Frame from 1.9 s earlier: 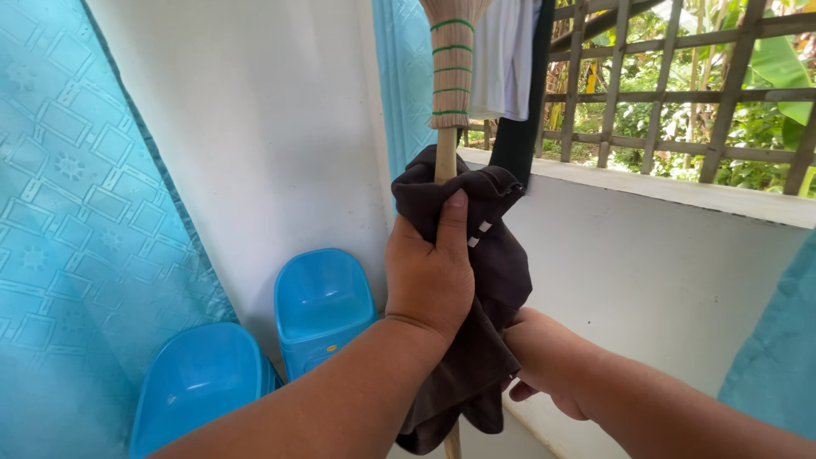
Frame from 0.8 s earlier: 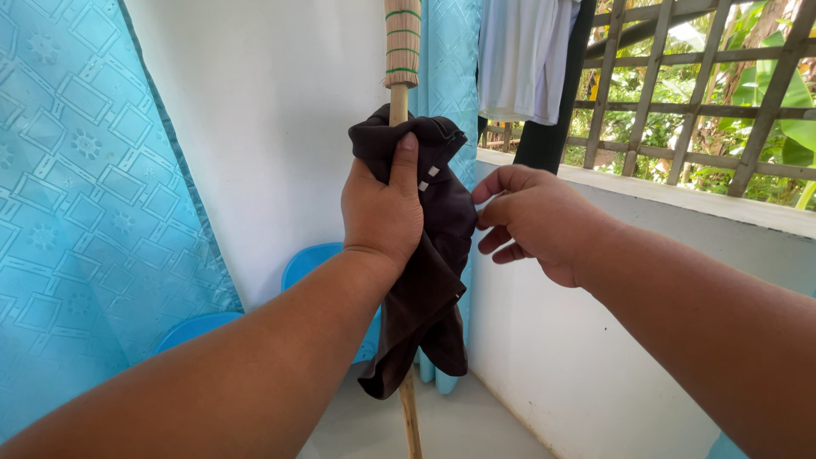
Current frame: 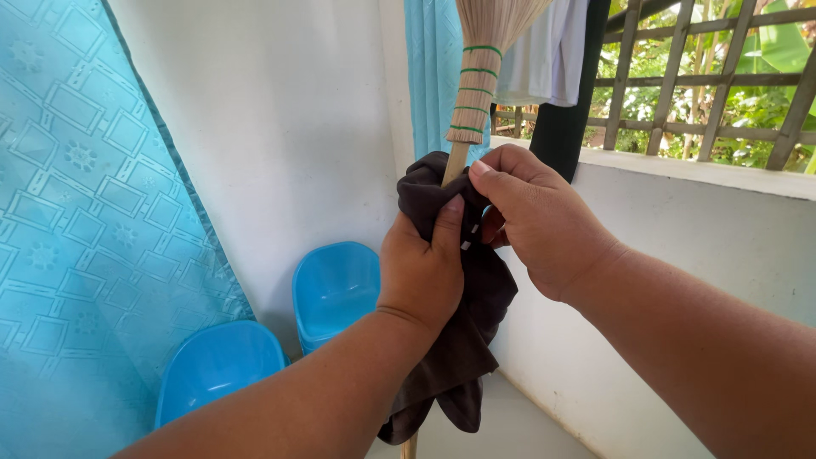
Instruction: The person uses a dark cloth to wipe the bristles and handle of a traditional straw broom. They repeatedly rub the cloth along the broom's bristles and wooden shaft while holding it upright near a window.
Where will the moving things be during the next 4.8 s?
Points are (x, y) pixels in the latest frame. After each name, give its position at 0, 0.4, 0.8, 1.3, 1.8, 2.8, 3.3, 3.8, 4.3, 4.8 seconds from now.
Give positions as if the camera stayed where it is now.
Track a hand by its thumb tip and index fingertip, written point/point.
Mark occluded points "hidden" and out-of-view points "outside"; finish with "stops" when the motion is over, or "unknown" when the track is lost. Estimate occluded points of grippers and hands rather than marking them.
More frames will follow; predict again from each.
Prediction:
straw broom with wooden handle: (456, 161) (455, 174) (450, 171) (480, 153) (577, 192) (600, 159) (632, 156) (588, 108) (597, 32) (634, 5)
dark cloth with white stripes: (469, 306) (451, 304) (464, 289) (495, 266) (525, 254) (493, 236) (546, 244) (594, 229) (591, 187) (623, 177)
left hand: (458, 201)/(457, 197) (443, 216)/(441, 217) (442, 208)/(438, 207) (466, 200)/(463, 202) (510, 211)/(507, 220) (478, 185)/(483, 192) (547, 222)/(550, 231) (592, 172)/(594, 182) (606, 81)/(610, 93) (650, 53)/(647, 69)
right hand: (478, 165)/(469, 181) (456, 176)/(447, 185) (445, 171)/(430, 187) (480, 160)/(466, 171) (603, 118)/(600, 123) (625, 40)/(620, 62) (617, 154)/(609, 175) (607, 87)/(592, 104) (589, 207)/(588, 198) (592, 214)/(597, 230)

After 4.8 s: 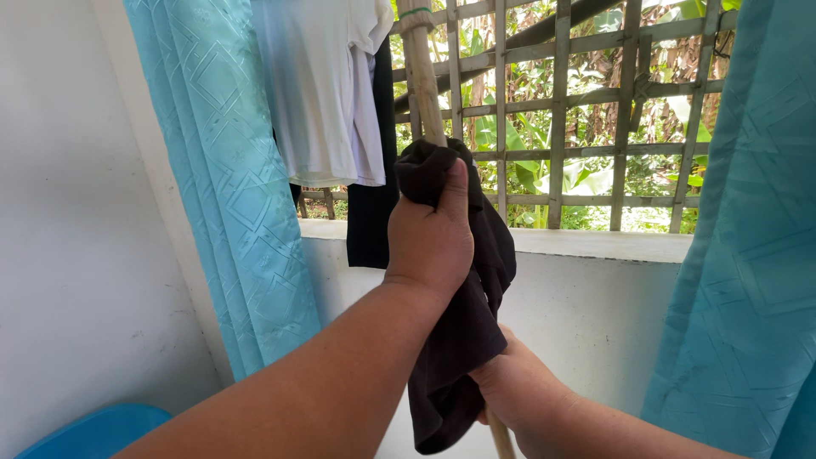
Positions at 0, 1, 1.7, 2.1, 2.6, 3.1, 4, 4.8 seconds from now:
straw broom with wooden handle: (430, 112) (488, 178) (538, 165) (468, 279) (481, 209) (418, 153) (258, 246) (336, 199)
dark cloth with white stripes: (469, 300) (450, 299) (422, 339) (442, 391) (483, 380) (447, 359) (306, 386) (357, 353)
left hand: (463, 165)/(458, 176) (386, 174)/(386, 175) (377, 253)/(372, 253) (424, 326)/(422, 334) (513, 263)/(485, 260) (454, 225)/(437, 210) (285, 312)/(267, 275) (350, 247)/(342, 228)
right hand: (443, 338)/(449, 348) (499, 250)/(495, 216) (532, 202)/(525, 207) (469, 356)/(473, 373) (490, 323)/(469, 319) (437, 330)/(424, 311) (423, 351)/(433, 356) (417, 173)/(428, 149)

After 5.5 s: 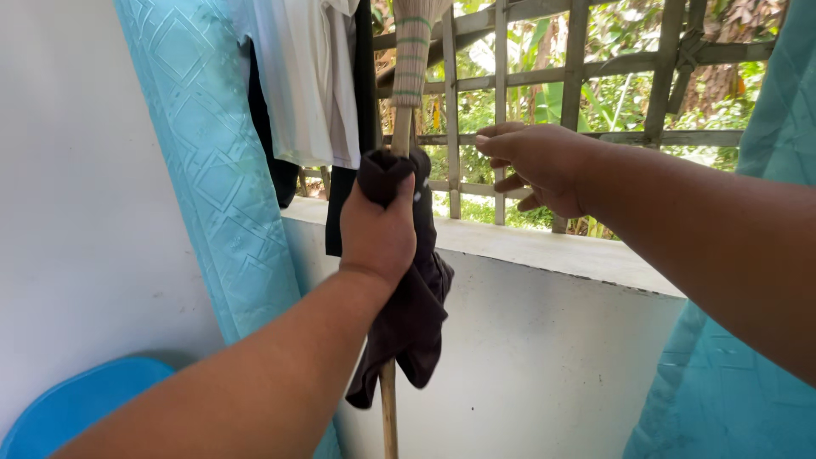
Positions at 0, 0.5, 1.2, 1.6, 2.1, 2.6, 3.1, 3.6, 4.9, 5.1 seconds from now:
straw broom with wooden handle: (402, 130) (410, 136) (357, 316) (396, 118) (524, 232) (572, 100) (565, 71) (565, 94) (591, 104) (593, 107)
dark cloth with white stripes: (408, 291) (410, 278) (352, 359) (438, 262) (496, 167) (454, 213) (466, 217) (466, 230) (456, 256) (446, 256)
left hand: (411, 177)/(398, 165) (416, 178)/(402, 159) (355, 338)/(353, 325) (412, 152)/(409, 150) (477, 17)/(460, 22) (443, 85)/(449, 98) (491, 116)/(478, 120) (536, 225)/(538, 210) (508, 230)/(499, 237) (489, 236)/(473, 228)
right hand: (475, 139)/(481, 138) (509, 273)/(521, 259) (513, 266)/(526, 261) (442, 304)/(427, 271) (497, 261)/(507, 258) (568, 144)/(553, 185) (555, 93)/(549, 138) (547, 128)/(544, 144) (568, 168)/(565, 188) (569, 165)/(567, 187)

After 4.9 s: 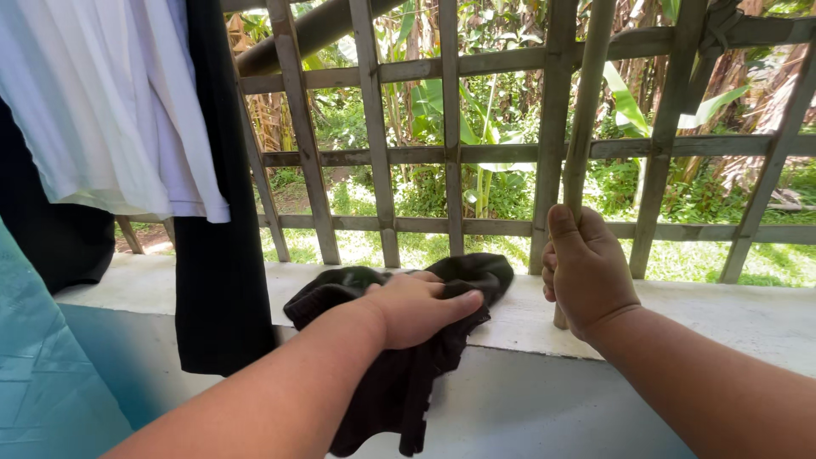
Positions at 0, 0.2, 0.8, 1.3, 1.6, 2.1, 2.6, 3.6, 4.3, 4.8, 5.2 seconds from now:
straw broom with wooden handle: (584, 115) (585, 118) (601, 135) (642, 111) (640, 98) (622, 89) (630, 89) (627, 100) (633, 79) (637, 89) (631, 104)
dark cloth with white stripes: (402, 344) (383, 338) (352, 349) (395, 357) (454, 294) (521, 279) (492, 314) (462, 324) (456, 302) (423, 309) (383, 322)
left hand: (482, 304)/(453, 298) (446, 305)/(412, 284) (402, 296)/(397, 287) (445, 287)/(437, 294) (462, 166)/(454, 185) (535, 200)/(549, 130) (466, 285)/(474, 277) (508, 299)/(495, 293) (510, 302)/(496, 292) (478, 292)/(463, 285) (431, 295)/(422, 289)
right hand: (556, 207)/(550, 233) (556, 202)/(552, 231) (573, 200)/(570, 234) (605, 180)/(600, 216) (604, 189)/(597, 215) (592, 198)/(583, 220) (599, 202)/(588, 228) (592, 200)/(587, 229) (589, 204)/(581, 227) (590, 207)/(587, 233) (591, 209)/(589, 232)

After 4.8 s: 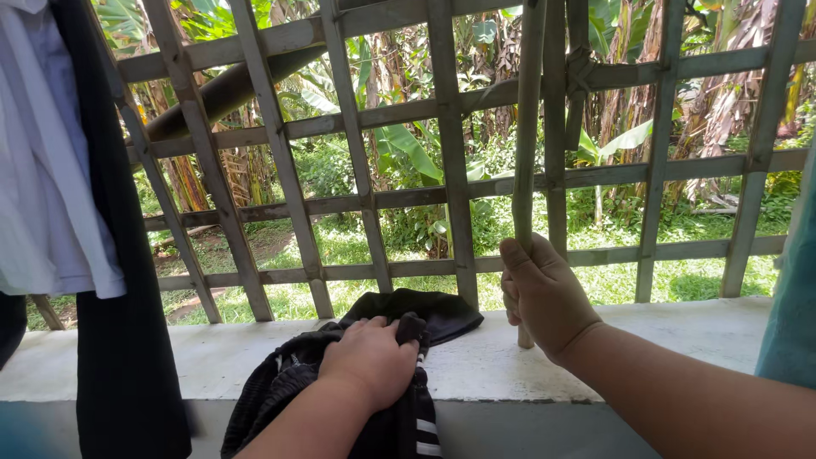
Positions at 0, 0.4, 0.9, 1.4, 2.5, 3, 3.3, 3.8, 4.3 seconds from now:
straw broom with wooden handle: (527, 128) (525, 141) (521, 143) (524, 150) (532, 154) (527, 156) (532, 159) stops
dark cloth with white stripes: (357, 363) (317, 384) (371, 380) (333, 401) (302, 354) (278, 305) (325, 368) (386, 379) (384, 387)
left hand: (411, 339)/(401, 331) (365, 347)/(360, 340) (435, 367)/(421, 342) (382, 342)/(361, 334) (193, 287)/(246, 260) (145, 232)/(169, 213) (203, 288)/(227, 265) (428, 335)/(386, 306) (390, 330)/(390, 314)
right hand: (504, 242)/(507, 267) (506, 244)/(508, 266) (506, 241)/(507, 262) (509, 237)/(511, 260) (517, 237)/(517, 256) (513, 234)/(515, 260) (518, 237)/(518, 261) (517, 232)/(521, 261) (518, 231)/(522, 255)

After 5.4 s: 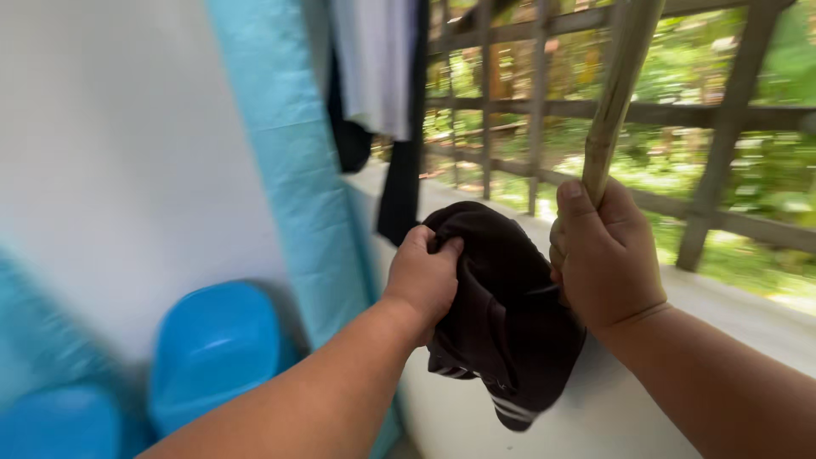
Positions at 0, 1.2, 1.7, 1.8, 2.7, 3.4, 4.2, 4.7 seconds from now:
straw broom with wooden handle: (613, 102) outside outside outside outside outside outside outside
dark cloth with white stripes: (497, 312) outside outside outside outside outside outside outside
left hand: (458, 239)/(448, 242) outside outside outside outside outside outside unknown
right hand: (568, 184)/(567, 210) outside/(11, 404) outside outside outside outside outside outside

